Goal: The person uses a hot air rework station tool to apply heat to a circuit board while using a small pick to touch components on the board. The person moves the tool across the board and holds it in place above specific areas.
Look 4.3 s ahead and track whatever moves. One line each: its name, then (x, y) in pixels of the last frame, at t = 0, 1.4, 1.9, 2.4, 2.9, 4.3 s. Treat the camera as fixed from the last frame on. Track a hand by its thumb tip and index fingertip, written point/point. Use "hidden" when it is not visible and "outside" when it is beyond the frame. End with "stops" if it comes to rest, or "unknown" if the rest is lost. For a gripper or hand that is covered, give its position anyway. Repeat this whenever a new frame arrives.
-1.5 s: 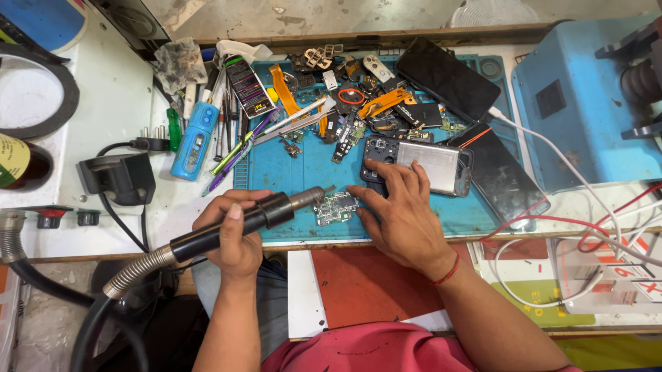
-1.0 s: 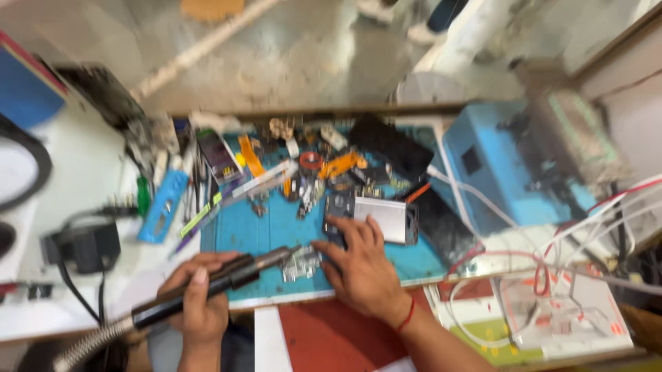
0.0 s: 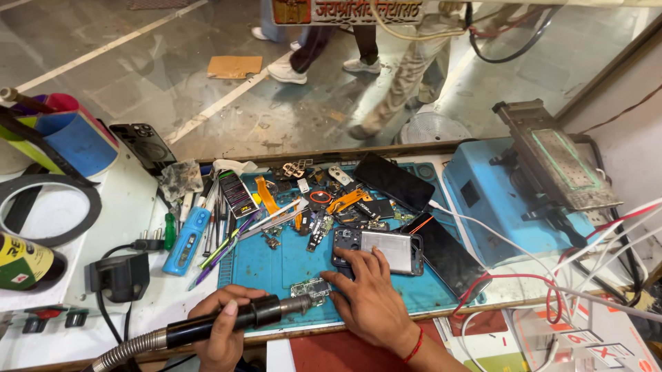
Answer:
black hot air rework handpiece with metal nozzle: (230, 320) (228, 317) (216, 316) (222, 318) (231, 316) (225, 322)
left hand: (230, 304)/(245, 305) (236, 300)/(249, 303) (222, 297)/(237, 298) (229, 299)/(244, 300) (245, 298)/(258, 296) (228, 307)/(242, 307)

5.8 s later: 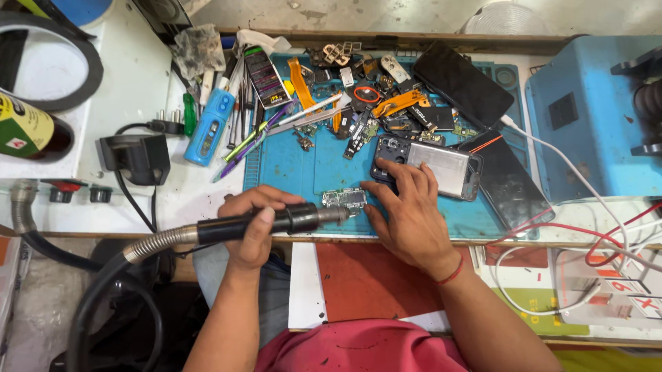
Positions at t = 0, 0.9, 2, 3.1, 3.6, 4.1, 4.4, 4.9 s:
black hot air rework handpiece with metal nozzle: (257, 223) (243, 211) (282, 198) (243, 217) (199, 256) (114, 239) (89, 222) (123, 180)
left hand: (270, 211)/(279, 211) (250, 194)/(266, 196) (296, 169)/(301, 170) (245, 210)/(258, 207) (198, 265)/(184, 244) (85, 257)/(100, 238) (46, 282)/(69, 214) (110, 215)/(119, 199)
right hand: (368, 209)/(366, 184) (367, 209)/(363, 184) (377, 218)/(375, 192) (377, 213)/(376, 186) (372, 210)/(369, 185) (375, 209)/(372, 184) (373, 213)/(369, 187) (381, 224)/(378, 200)

